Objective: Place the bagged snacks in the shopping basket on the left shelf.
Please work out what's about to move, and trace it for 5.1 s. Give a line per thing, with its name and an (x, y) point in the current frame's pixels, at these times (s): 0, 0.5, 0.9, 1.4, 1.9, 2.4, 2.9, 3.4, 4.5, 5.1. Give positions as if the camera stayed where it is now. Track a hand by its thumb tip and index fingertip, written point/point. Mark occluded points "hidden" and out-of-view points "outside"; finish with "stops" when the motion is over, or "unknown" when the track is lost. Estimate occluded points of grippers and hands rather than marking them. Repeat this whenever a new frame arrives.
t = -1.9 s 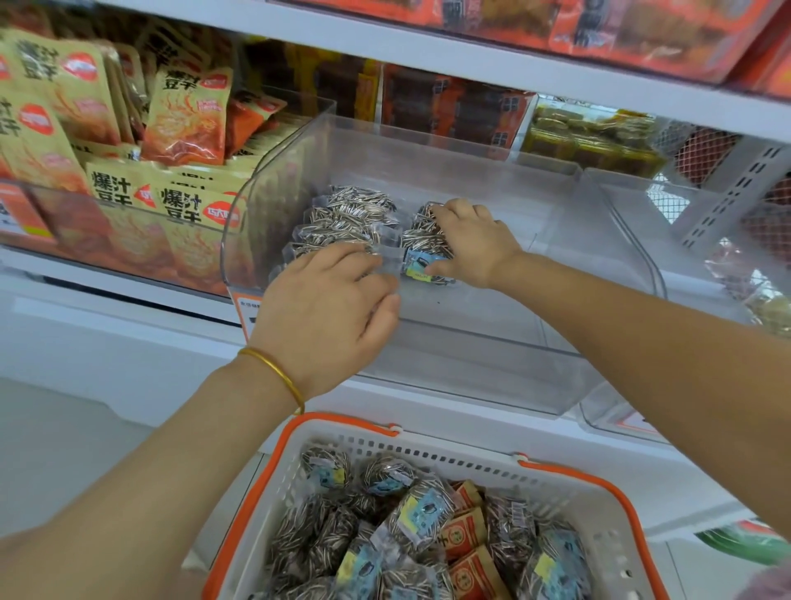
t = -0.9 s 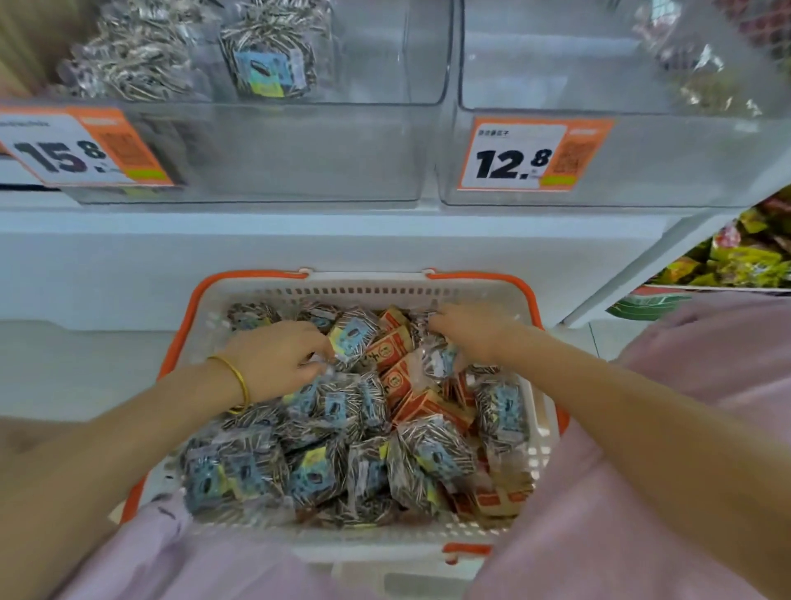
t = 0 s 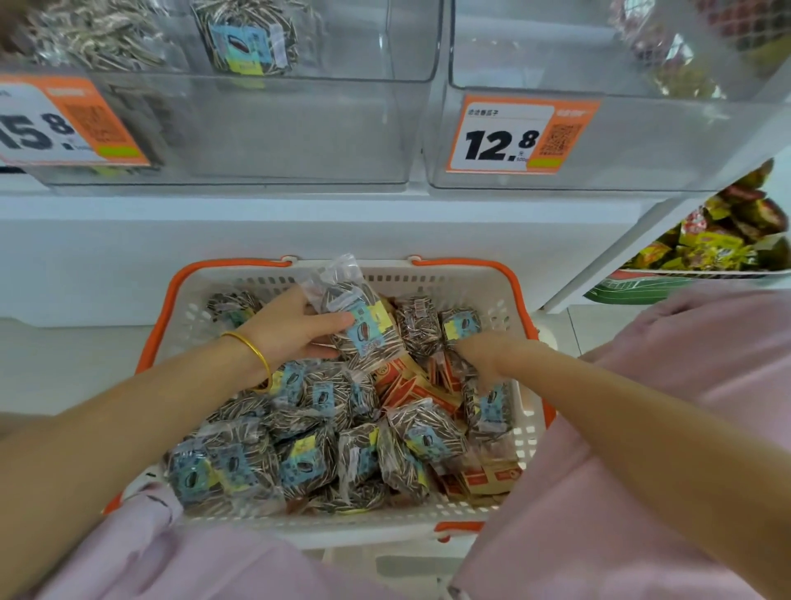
clear bag of sunflower seeds: (356, 319) (344, 312) (286, 290) (303, 260) (313, 293) (303, 243) outside (234, 40) (247, 36) (247, 36)
clear bag of sunflower seeds: (489, 406) (493, 404) (394, 287) (333, 297) (328, 322) (330, 267) (292, 23) (225, 66) (246, 77) (246, 77)
left hand: (354, 318)/(357, 296) (342, 315)/(345, 292) (300, 293)/(267, 282) (290, 270)/(309, 255) (350, 347)/(340, 300) (335, 310)/(311, 234) (128, 37)/(148, 54) (125, 38)/(152, 64) (112, 21)/outside (274, 302)/(285, 308)
right hand: (478, 393)/(466, 364) (478, 401)/(472, 367) (400, 273)/(413, 272) (358, 285)/(342, 275) (325, 295)/(343, 256) (284, 296)/(321, 224) (222, 4)/outside (224, 108)/(219, 8) (195, 18)/outside (411, 328)/(427, 293)

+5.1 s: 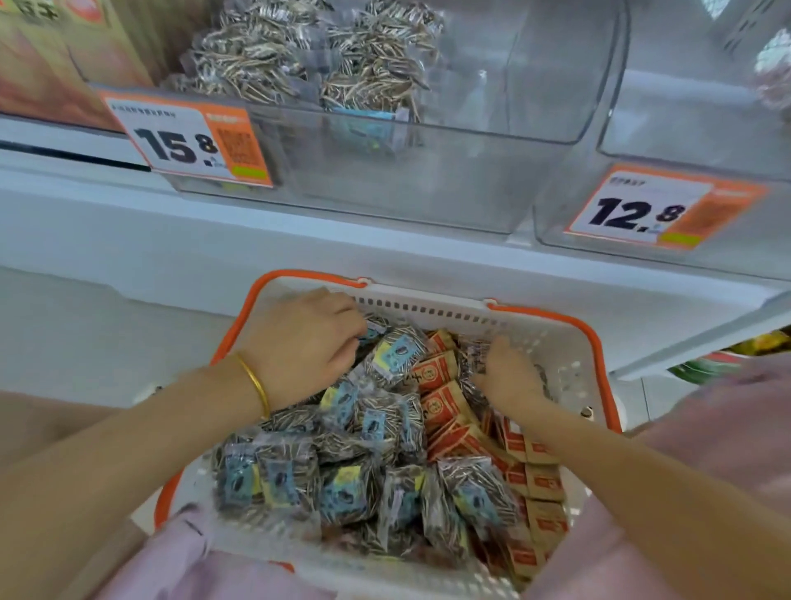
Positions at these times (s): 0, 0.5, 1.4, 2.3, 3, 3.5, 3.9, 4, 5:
clear bag of sunflower seeds: (475, 367) (398, 370) (392, 364) (318, 215) (343, 51) (333, 87) (350, 137) stops
clear bag of sunflower seeds: (523, 386) (523, 386) (504, 365) (351, 292) (380, 81) (347, 142) (353, 173) stops
left hand: (357, 334)/(362, 337) (419, 328)/(419, 357) (387, 343)/(384, 330) (342, 251)/(368, 171) (231, 85)/(249, 38) (241, 97)/(261, 51) (272, 106)/(279, 126) (274, 109)/(281, 122) (336, 336)/(337, 339)
right hand: (474, 372)/(496, 339) (398, 391)/(400, 356) (502, 381)/(502, 346) (341, 323)/(357, 241) (371, 88)/(356, 29) (350, 163)/(339, 95) (379, 136)/(360, 89) (379, 146)/(365, 102) (406, 358)/(410, 327)

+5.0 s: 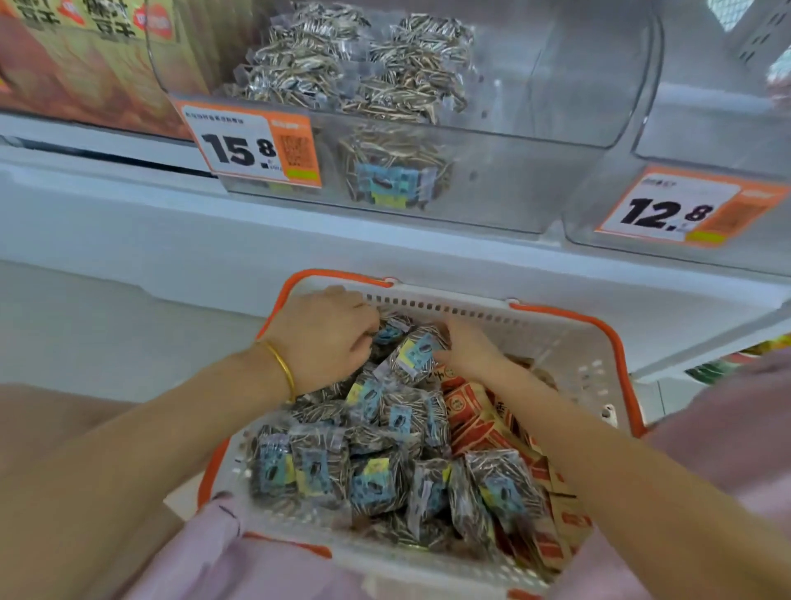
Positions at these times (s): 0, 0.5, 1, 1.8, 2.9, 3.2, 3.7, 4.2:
clear bag of sunflower seeds: (417, 354) (427, 357) (458, 357) (470, 352) (522, 288) outside (517, 19) (487, 73)
clear bag of sunflower seeds: (402, 418) (398, 419) (387, 365) (382, 342) (416, 299) outside (485, 26) (474, 56)
left hand: (374, 328)/(372, 333) (370, 452)/(370, 423) (381, 338)/(390, 319) (371, 353)/(387, 328) (442, 220)/(409, 228) outside (448, 50)/(452, 23) (444, 58)/(444, 22)
right hand: (431, 355)/(434, 325) (424, 362)/(447, 334) (451, 337)/(464, 312) (458, 316)/(456, 307) (469, 271)/(439, 238) outside (503, 61)/(511, 25) (491, 101)/(502, 34)

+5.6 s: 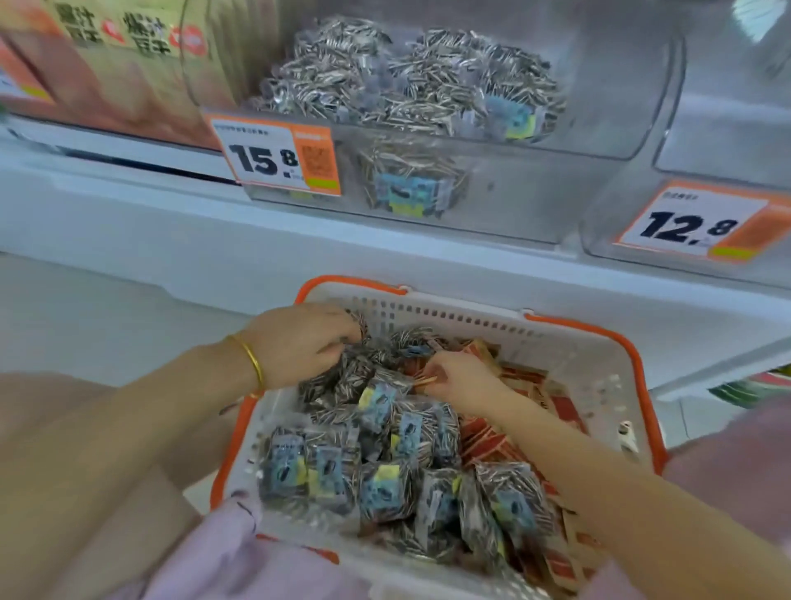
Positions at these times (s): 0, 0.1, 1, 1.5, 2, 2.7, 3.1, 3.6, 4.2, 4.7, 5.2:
clear bag of sunflower seeds: (412, 433) (412, 433) (455, 393) (505, 350) (561, 27) (496, 132) (498, 138) (517, 139) stops
clear bag of sunflower seeds: (381, 398) (381, 398) (402, 392) (455, 353) outside (501, 85) (502, 88) (517, 101) stops
clear bag of sunflower seeds: (445, 433) (445, 433) (445, 433) (445, 433) (445, 433) (445, 433) (445, 433) (445, 433) (433, 430) (434, 383) (464, 377)
clear bag of sunflower seeds: (330, 468) (330, 468) (330, 468) (330, 468) (330, 468) (330, 468) (330, 468) (330, 468) (330, 468) (362, 444) (415, 415)
left hand: (352, 334)/(362, 335) (351, 346)/(367, 345) (411, 375)/(398, 361) (441, 294)/(441, 293) (460, 73)/(449, 68) (455, 138)/(454, 95) (452, 142)/(452, 97) (451, 76)/(456, 59) (344, 413)/(355, 381) (383, 415)/(377, 386) (416, 356)/(409, 335)
right hand: (422, 387)/(425, 374) (405, 411)/(425, 400) (460, 376)/(462, 358) (503, 318)/(467, 319) (496, 16)/outside (503, 165)/(494, 54) (532, 166)/(481, 66) (518, 88)/(522, 13) (432, 427)/(459, 387) (440, 382)/(434, 364) (460, 363)/(439, 349)

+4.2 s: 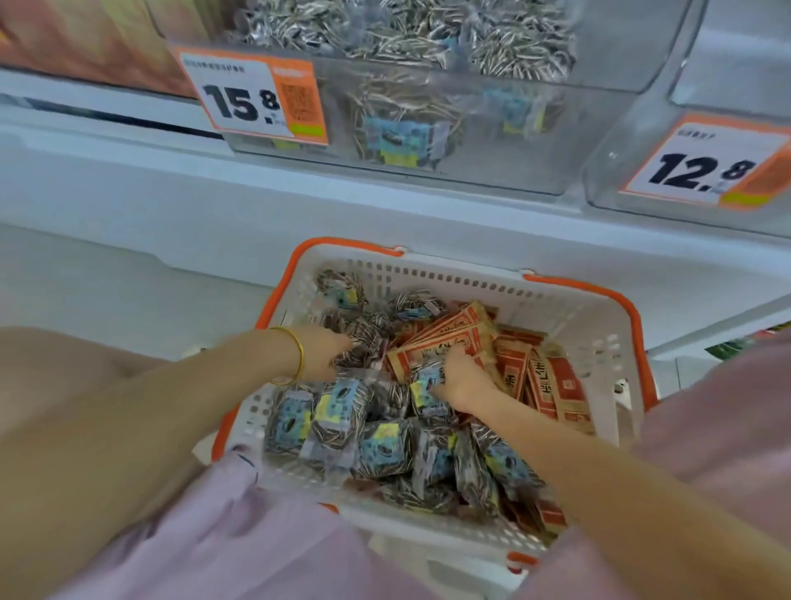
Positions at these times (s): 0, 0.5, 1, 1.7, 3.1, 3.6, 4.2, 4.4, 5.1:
clear bag of sunflower seeds: (430, 390) (430, 342) (459, 332) (598, 103) (524, 66) (545, 98) (545, 101) (543, 100) (522, 149)
clear bag of sunflower seeds: (339, 411) (356, 399) (406, 361) (553, 75) (504, 15) (511, 34) (514, 51) (513, 50) (504, 70)
left hand: (341, 373)/(351, 343) (380, 375)/(374, 347) (411, 314)/(405, 295) outside/(415, 4) (436, 79)/(445, 45) stops
right hand: (429, 386)/(456, 348) (436, 342)/(431, 324) (456, 320)/(434, 307) (599, 89)/(543, 74) (538, 91)/outside (544, 20)/(502, 36) (528, 56)/(489, 33) (530, 53)/(490, 30) (522, 75)/(490, 74)

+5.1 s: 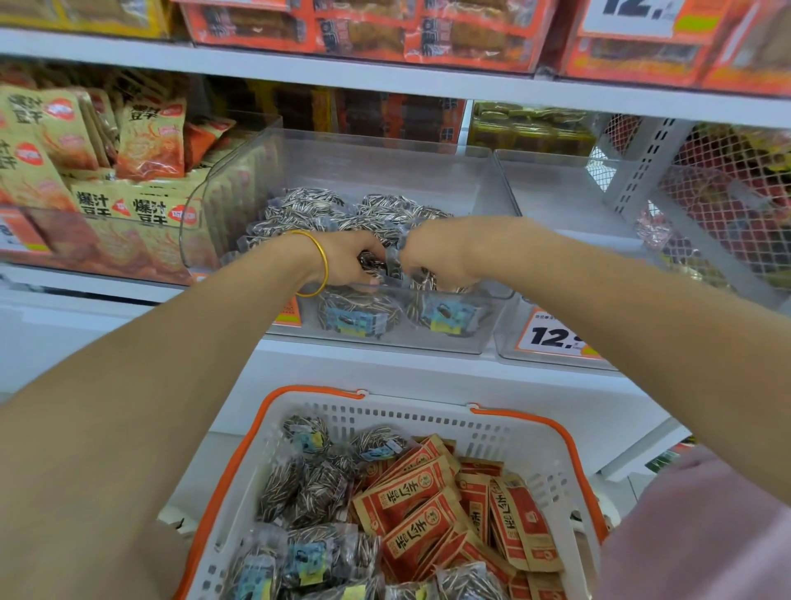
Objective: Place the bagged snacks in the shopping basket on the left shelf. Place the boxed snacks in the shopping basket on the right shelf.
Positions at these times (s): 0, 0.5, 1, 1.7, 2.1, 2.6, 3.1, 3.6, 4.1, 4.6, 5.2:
clear bag of sunflower seeds: (423, 277) (426, 271) (430, 280) (443, 274) (443, 274) (443, 274) (443, 274) (443, 274) (443, 274) hidden hidden
stack of red and tan snack packs: (408, 501) (408, 501) (408, 501) (408, 501) (408, 501) (431, 510) (450, 501) (431, 486) (444, 450) (619, 274) (525, 192)
left hand: (379, 281)/(386, 252) (373, 280)/(387, 253) (371, 280)/(390, 252) (373, 302)/(391, 287) (395, 450)/(408, 443) (399, 463)/(412, 453) (436, 524)/(425, 478) (403, 491)/(420, 444) (434, 416)/(455, 372) (579, 164)/(576, 169) (544, 230)/(530, 196)
right hand: (436, 278)/(416, 274) (447, 261)/(426, 253) (430, 307)/(404, 272) (458, 391)/(448, 378) (470, 535)/(461, 521) (462, 503)/(472, 494) (480, 469)/(471, 457) (464, 506)/(484, 402) (469, 494)/(482, 415) (656, 295)/(623, 289) (509, 223)/(532, 203)

